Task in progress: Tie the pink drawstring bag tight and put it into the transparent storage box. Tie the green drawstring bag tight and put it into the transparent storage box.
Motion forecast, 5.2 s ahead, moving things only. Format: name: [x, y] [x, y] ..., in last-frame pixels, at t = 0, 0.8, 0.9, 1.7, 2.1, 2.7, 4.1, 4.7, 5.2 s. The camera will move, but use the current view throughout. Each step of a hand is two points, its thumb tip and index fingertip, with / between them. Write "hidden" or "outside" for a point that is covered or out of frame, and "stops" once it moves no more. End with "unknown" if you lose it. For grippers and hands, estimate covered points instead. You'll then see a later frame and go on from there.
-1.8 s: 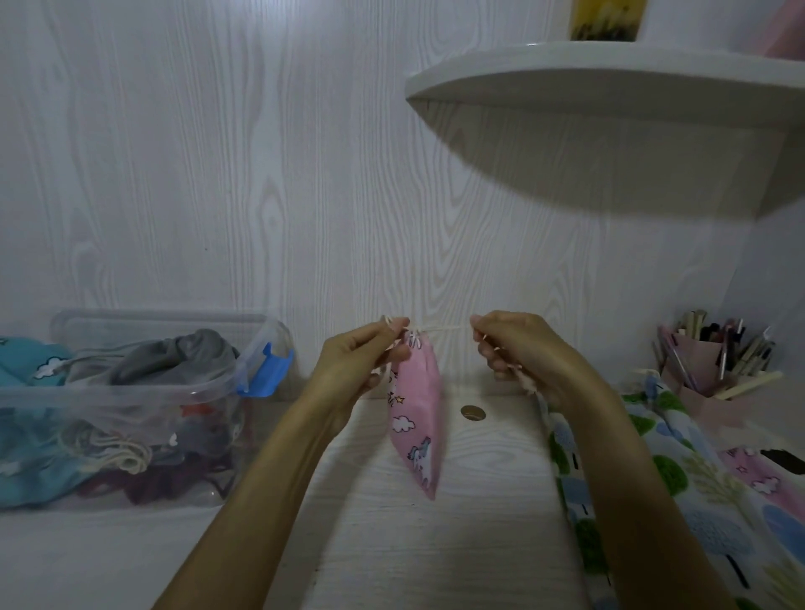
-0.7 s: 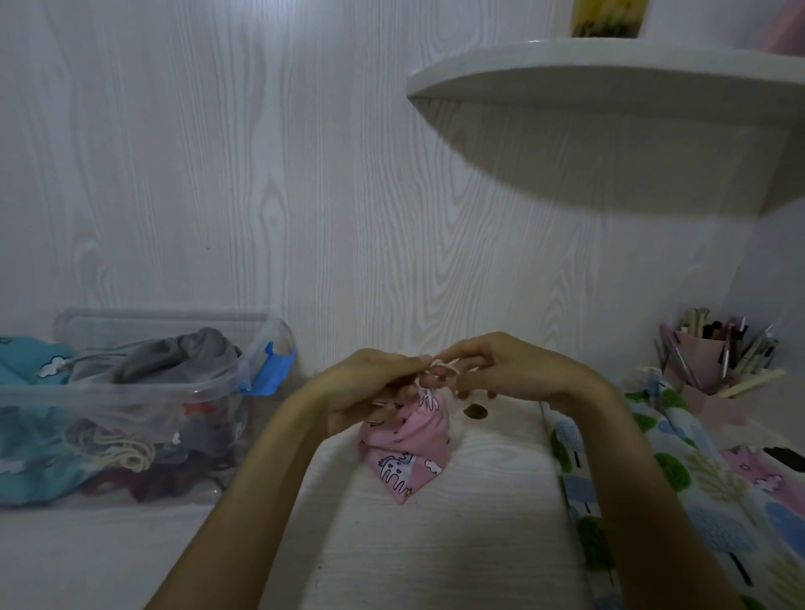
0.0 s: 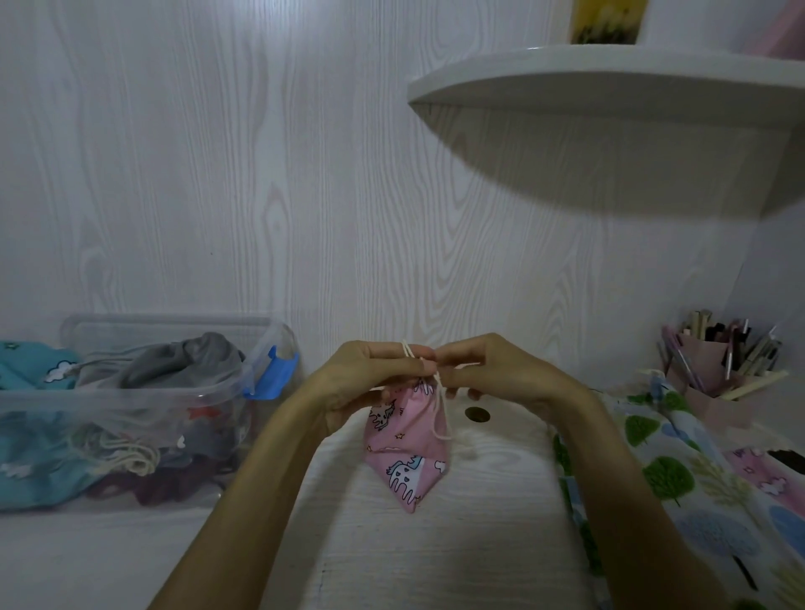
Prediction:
small pink unicorn drawstring bag: [406, 440] [409, 446] [406, 442] [406, 433] [408, 453] [399, 375] [189, 348] [173, 351] [173, 351]
green tree-print drawstring bag: [689, 503] [689, 503] [689, 503] [689, 503] [689, 503] [689, 503] [689, 503] [728, 553] [675, 537]
left hand: [435, 375]/[439, 362] [418, 359]/[415, 350] [418, 352]/[412, 346] [395, 343]/[391, 346] [399, 380]/[391, 387] [391, 424]/[384, 375] [159, 328]/[171, 309] [581, 452]/[554, 464] [484, 429]/[475, 429]
right hand: [432, 375]/[415, 368] [420, 369]/[415, 370] [422, 362]/[417, 372] [432, 343]/[425, 348] [446, 382]/[444, 378] [403, 319]/[393, 304] [258, 344]/[243, 338] [660, 457]/[662, 424] [595, 410]/[587, 396]

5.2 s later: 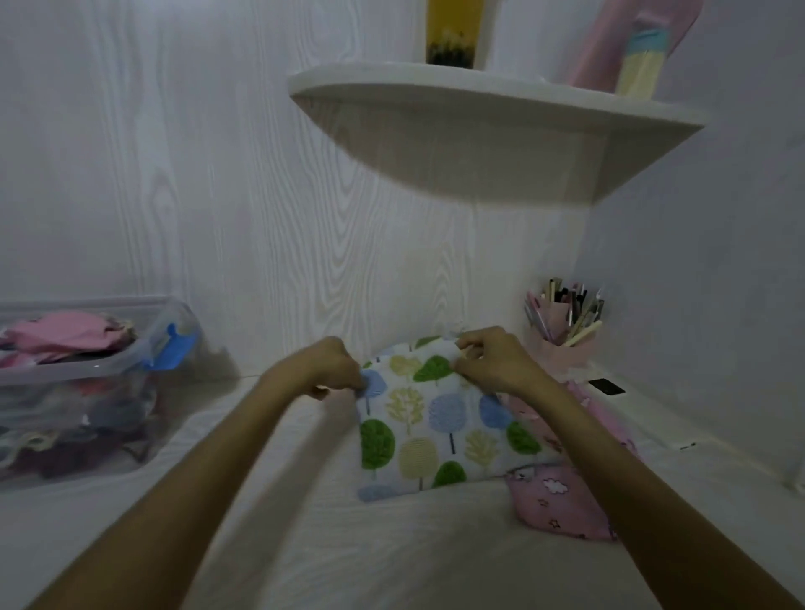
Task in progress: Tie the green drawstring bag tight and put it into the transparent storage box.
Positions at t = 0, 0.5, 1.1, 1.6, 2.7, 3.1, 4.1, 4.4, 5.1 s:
green tree-print drawstring bag: [440, 421] [309, 471] [312, 413] [299, 342] [310, 426] [312, 434] [273, 452] [175, 512] [307, 410]
left hand: [363, 383]/[355, 383] [247, 394]/[229, 416] [288, 321]/[285, 324] [309, 281]/[302, 263] [158, 369]/[149, 349] [212, 407]/[227, 386] [166, 298]/[153, 340] [308, 229]/[264, 287] [328, 357]/[338, 376]
right hand: [447, 359]/[444, 349] [356, 411]/[365, 429] [356, 305]/[352, 316] [381, 276]/[373, 283] [519, 338]/[524, 348] [437, 389]/[497, 418] [425, 313]/[471, 345] [283, 362]/[364, 333] [340, 312]/[368, 327]

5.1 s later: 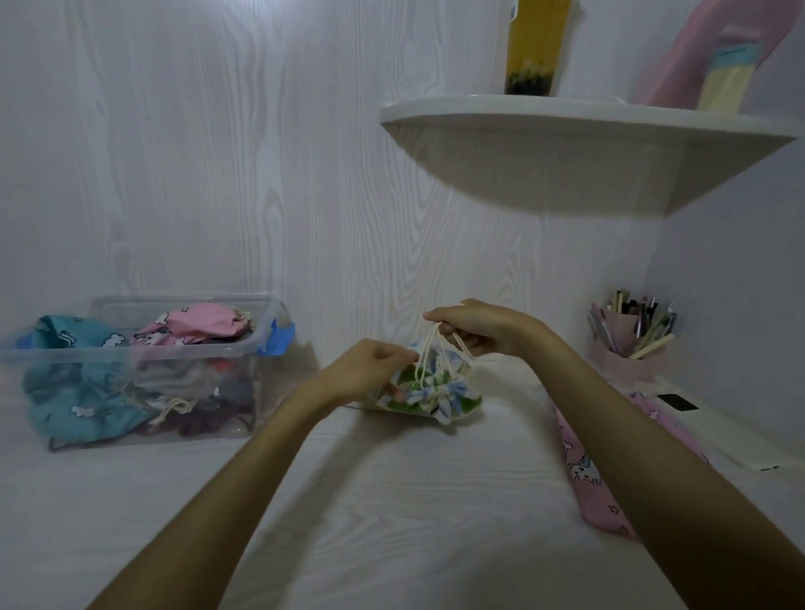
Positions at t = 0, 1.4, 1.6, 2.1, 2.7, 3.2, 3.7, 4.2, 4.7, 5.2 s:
green tree-print drawstring bag: [428, 387] [415, 375] [430, 389] [437, 382] [421, 370] [409, 364] [402, 371] [397, 369] [402, 383] [399, 373]
left hand: [416, 353]/[422, 370] [435, 327]/[447, 330] [475, 362]/[476, 384] [426, 341]/[429, 354] [419, 329]/[431, 337] [410, 326]/[420, 328] [408, 328]/[413, 319] [392, 318]/[394, 310] [398, 331]/[393, 334] [398, 327]/[399, 326]
right hand: [424, 315]/[451, 328] [451, 293]/[471, 326] [434, 297]/[463, 324] [431, 336]/[412, 342] [427, 300]/[438, 324] [445, 290]/[460, 329] [408, 336]/[405, 330] [398, 334]/[398, 326] [393, 344]/[389, 353] [417, 324]/[405, 328]

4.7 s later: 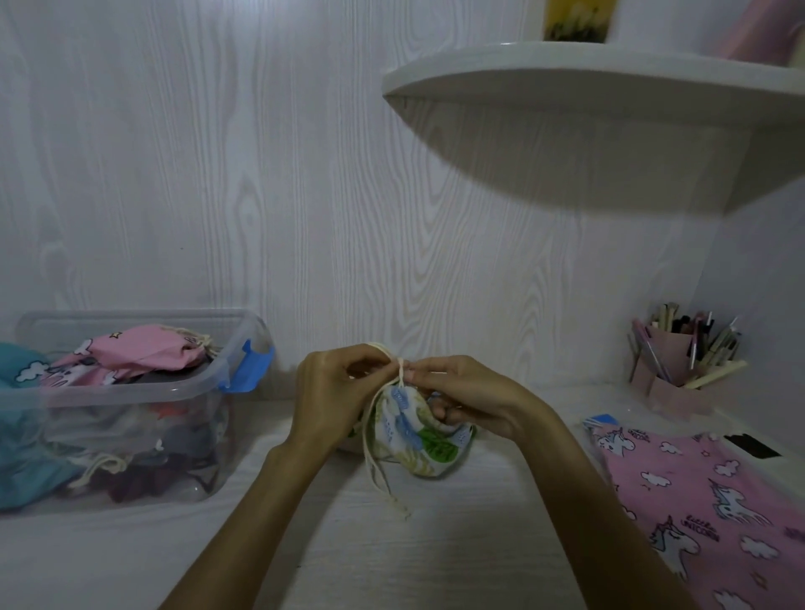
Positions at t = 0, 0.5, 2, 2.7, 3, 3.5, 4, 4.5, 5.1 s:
green tree-print drawstring bag: [410, 430] [407, 416] [393, 410] [392, 408] [397, 428] [423, 457] [434, 435] [416, 419] [404, 423]
left hand: [405, 361]/[399, 363] [406, 354]/[406, 352] [353, 343]/[355, 351] [354, 318]/[372, 317] [382, 356]/[394, 364] [476, 424]/[465, 464] [429, 372]/[446, 394] [413, 364]/[422, 363] [407, 369]/[410, 366]
right hand: [399, 376]/[393, 387] [431, 351]/[414, 355] [416, 369]/[418, 390] [418, 374]/[423, 405] [445, 352]/[465, 380] [431, 316]/[421, 348] [450, 396]/[426, 377] [448, 363]/[451, 360] [416, 366]/[398, 370]

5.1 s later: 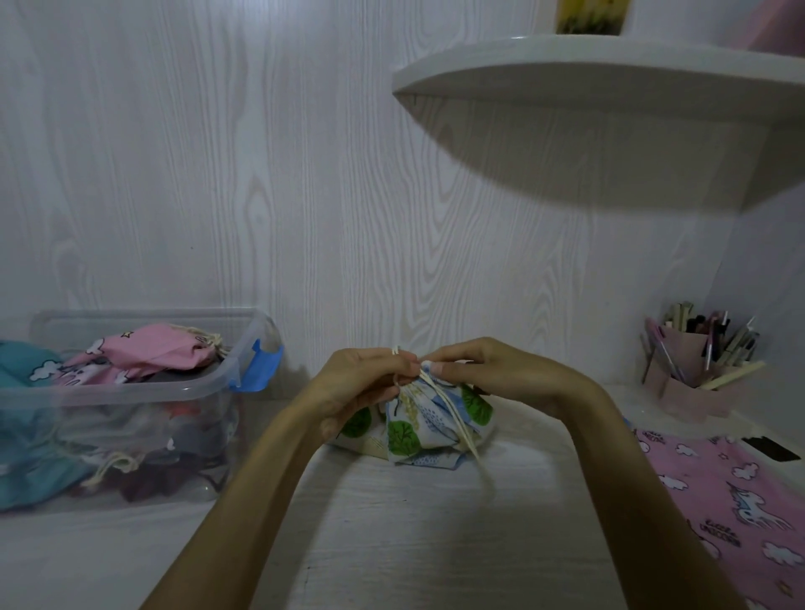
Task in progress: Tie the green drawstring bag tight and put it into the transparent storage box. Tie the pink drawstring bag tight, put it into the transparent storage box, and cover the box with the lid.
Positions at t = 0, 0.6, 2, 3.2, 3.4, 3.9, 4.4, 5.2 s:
green tree-print drawstring bag: [415, 423] [417, 418] [436, 423] [401, 398] [349, 311] [145, 320] [145, 348] [115, 335]
left hand: [418, 368]/[420, 365] [414, 355]/[411, 340] [440, 418]/[439, 387] [394, 427]/[376, 361] [334, 342]/[321, 271] [121, 351]/[104, 301] [124, 361]/[143, 348] [443, 394]/[464, 385]
right hand: [427, 365]/[408, 369] [427, 349]/[417, 367] [446, 370]/[446, 382] [413, 415]/[405, 377] [362, 337]/[360, 297] [164, 325]/[195, 297] [190, 353]/[187, 373] [557, 447]/[532, 448]

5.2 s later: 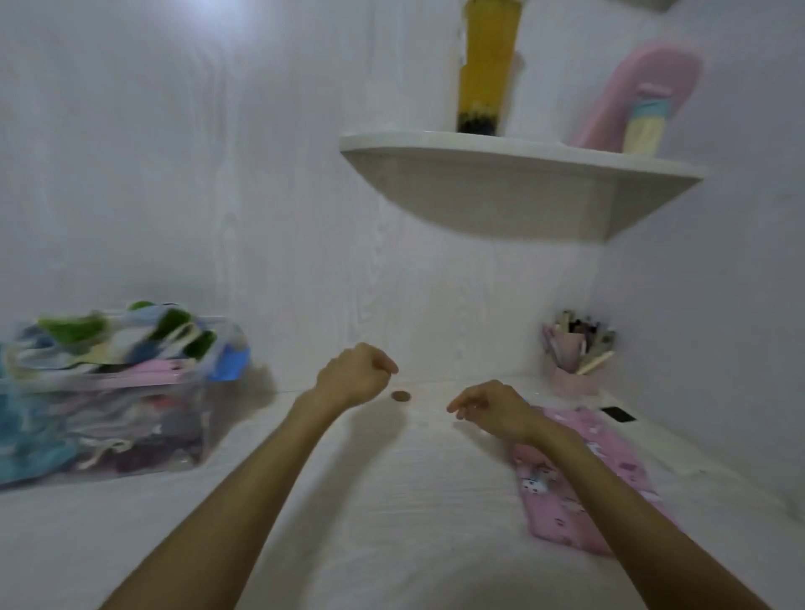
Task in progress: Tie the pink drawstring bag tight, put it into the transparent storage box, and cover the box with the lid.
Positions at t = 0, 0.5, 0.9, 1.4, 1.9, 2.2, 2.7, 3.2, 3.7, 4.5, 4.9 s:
large pink unicorn drawstring bag: [585, 478] [593, 485] [546, 451] [375, 357] [352, 421] [351, 421] [361, 427] [361, 405] [358, 412] [360, 433] [346, 394]
left hand: [382, 377]/[398, 371] [547, 443]/[514, 448] [488, 393]/[490, 395] [343, 346]/[346, 355] [334, 383]/[339, 413] [323, 395]/[326, 386] [338, 417]/[314, 441] [285, 365]/[283, 368] [288, 370]/[297, 373] [384, 400]/[373, 431] [337, 339]/[349, 338]
right hand: [464, 414]/[448, 416] [582, 441]/[605, 425] [530, 382]/[530, 380] [403, 362]/[406, 355] [369, 438]/[376, 426] [404, 424]/[390, 405] [417, 412]/[428, 440] [475, 373]/[473, 388] [511, 400]/[498, 410] [401, 427]/[401, 428] [394, 379]/[395, 391]

